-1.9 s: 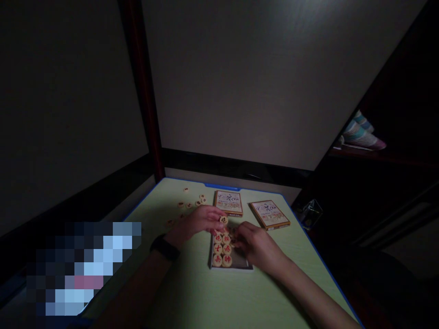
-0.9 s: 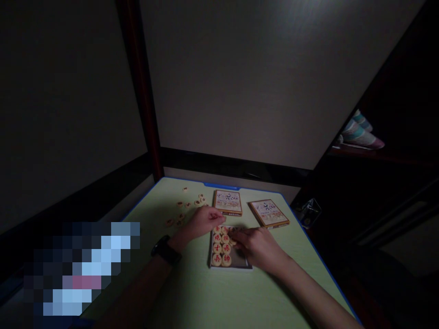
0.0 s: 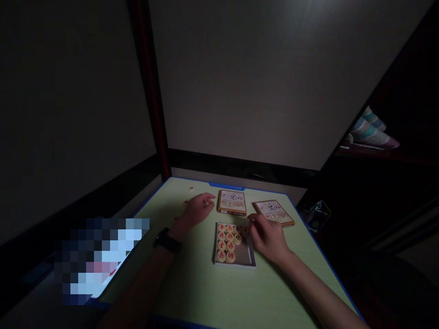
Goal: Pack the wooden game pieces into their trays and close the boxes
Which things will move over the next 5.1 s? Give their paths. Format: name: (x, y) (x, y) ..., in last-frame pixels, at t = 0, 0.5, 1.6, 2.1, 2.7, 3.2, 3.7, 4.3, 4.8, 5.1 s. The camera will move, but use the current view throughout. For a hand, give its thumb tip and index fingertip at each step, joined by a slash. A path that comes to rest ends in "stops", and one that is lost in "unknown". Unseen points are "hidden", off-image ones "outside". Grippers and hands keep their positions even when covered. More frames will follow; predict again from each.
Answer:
round wooden chess piece: hidden hidden hidden hidden hidden hidden hidden (195, 199) (214, 211) (217, 216)
left hand: (210, 202)/(214, 198) (179, 220)/(178, 216) (180, 216)/(183, 218) (181, 217)/(182, 218) (179, 214)/(181, 214) (189, 203)/(191, 197) (185, 200)/(187, 200) (195, 201)/(199, 203) (215, 214)/(217, 211) (218, 219)/(219, 218)
right hand: (253, 225)/(247, 222) (248, 228)/(242, 228) (253, 222)/(247, 223) (253, 222)/(247, 223) (248, 232)/(243, 232) (251, 224)/(247, 225) (206, 203)/(202, 204) (206, 204)/(203, 200) (248, 237)/(240, 237) (247, 234)/(243, 237)

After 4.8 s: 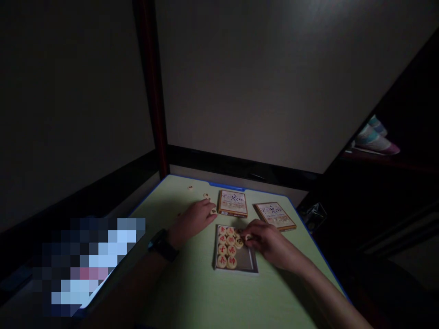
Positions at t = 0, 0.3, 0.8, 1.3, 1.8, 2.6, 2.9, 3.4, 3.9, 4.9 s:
round wooden chess piece: (248, 237) (252, 237) (247, 245) (249, 246) hidden hidden hidden hidden hidden hidden
round wooden chess piece: (213, 211) (217, 217) (215, 217) (215, 217) (215, 217) (215, 213) (216, 213) (222, 214) (240, 230) (247, 244)
left hand: (215, 215)/(216, 212) (218, 220)/(219, 219) (217, 220)/(218, 219) (217, 220)/(217, 220) (217, 220)/(217, 220) (215, 216)/(220, 213) (216, 215)/(220, 213) (221, 218)/(226, 214) (247, 248)/(243, 228) (239, 245)/(242, 242)
right hand: (250, 240)/(241, 240) (249, 237)/(244, 241) (254, 247)/(246, 248) (250, 246)/(245, 246) (245, 247)/(245, 246) (249, 245)/(246, 243) (249, 244)/(245, 243) (249, 244)/(247, 247) (243, 243)/(234, 233) (251, 247)/(243, 249)

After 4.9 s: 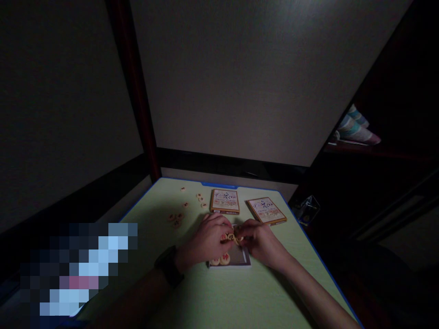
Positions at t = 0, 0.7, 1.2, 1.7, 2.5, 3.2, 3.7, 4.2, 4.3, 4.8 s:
left hand: (232, 242)/(234, 238) (228, 235)/(231, 235) (230, 232)/(230, 232) (226, 225)/(228, 227) (170, 203)/(173, 207) (171, 221)/(175, 216) (173, 224)/(176, 217) (174, 224)/(177, 217) (174, 224)/(177, 217) (174, 220)/(177, 217)
right hand: (243, 242)/(236, 245) (244, 243)/(237, 240) (242, 240)/(235, 241) (243, 242)/(235, 242) (223, 217)/(220, 217) (188, 206)/(185, 207) (177, 193)/(179, 190) (181, 191)/(182, 189) (182, 186)/(182, 185) (183, 193)/(184, 189)

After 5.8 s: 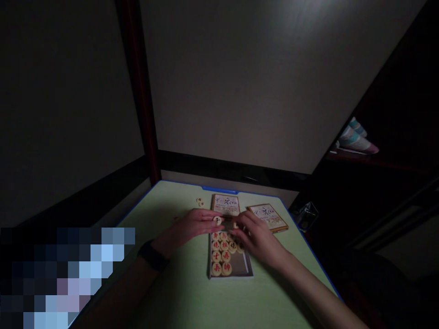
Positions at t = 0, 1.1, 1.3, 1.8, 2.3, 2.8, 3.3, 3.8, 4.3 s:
round wooden chess piece: (235, 225) (234, 260) (234, 261) hidden hidden hidden hidden hidden hidden
round wooden chess piece: (218, 220) (218, 224) (218, 224) (222, 231) (235, 251) (234, 257) stops
left hand: (221, 226)/(224, 217) (223, 232)/(222, 222) (224, 233)/(223, 223) (223, 242)/(226, 228) (233, 260)/(234, 251) (223, 241)/(222, 242) (199, 204)/(198, 208) (175, 234)/(176, 215) (176, 238)/(182, 223)
right hand: (232, 231)/(230, 226) (243, 268)/(239, 264) (240, 268)/(237, 265) (238, 255)/(231, 246) (236, 259)/(229, 249) (240, 265)/(230, 255) (240, 265)/(233, 256) (238, 244)/(239, 249) (208, 210)/(203, 210)

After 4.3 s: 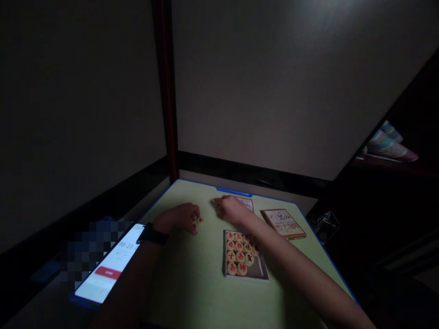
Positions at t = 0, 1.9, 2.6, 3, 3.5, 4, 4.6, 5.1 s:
round wooden chess piece: hidden (214, 207) (230, 215) (261, 259) (262, 253) (263, 255) (259, 262) (256, 266)
right hand: (222, 210)/(218, 210) (216, 213)/(212, 208) (233, 219)/(229, 212) (264, 264)/(258, 261) (265, 253)/(256, 252) (270, 261)/(257, 261) (272, 271)/(262, 269) (269, 270)/(262, 276)

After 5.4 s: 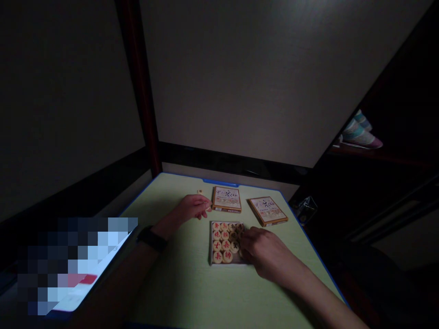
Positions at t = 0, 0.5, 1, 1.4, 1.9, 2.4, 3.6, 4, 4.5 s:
round wooden chess piece: (209, 208) (209, 209) (209, 208) (209, 209) (210, 211) (217, 216) (233, 237) (232, 240) (246, 239)
left hand: (213, 206)/(210, 206) (214, 206)/(211, 206) (213, 206)/(210, 207) (213, 206)/(211, 207) (213, 207)/(211, 206) (220, 220)/(219, 213) (233, 238)/(230, 225) (233, 238)/(231, 226) (225, 212)/(221, 214)
right hand: (251, 253)/(243, 254) (251, 252)/(239, 243) (250, 249)/(242, 247) (247, 247)/(242, 246) (249, 246)/(240, 247) (253, 247)/(242, 248) (233, 244)/(224, 230) (232, 246)/(225, 233) (249, 244)/(248, 242)

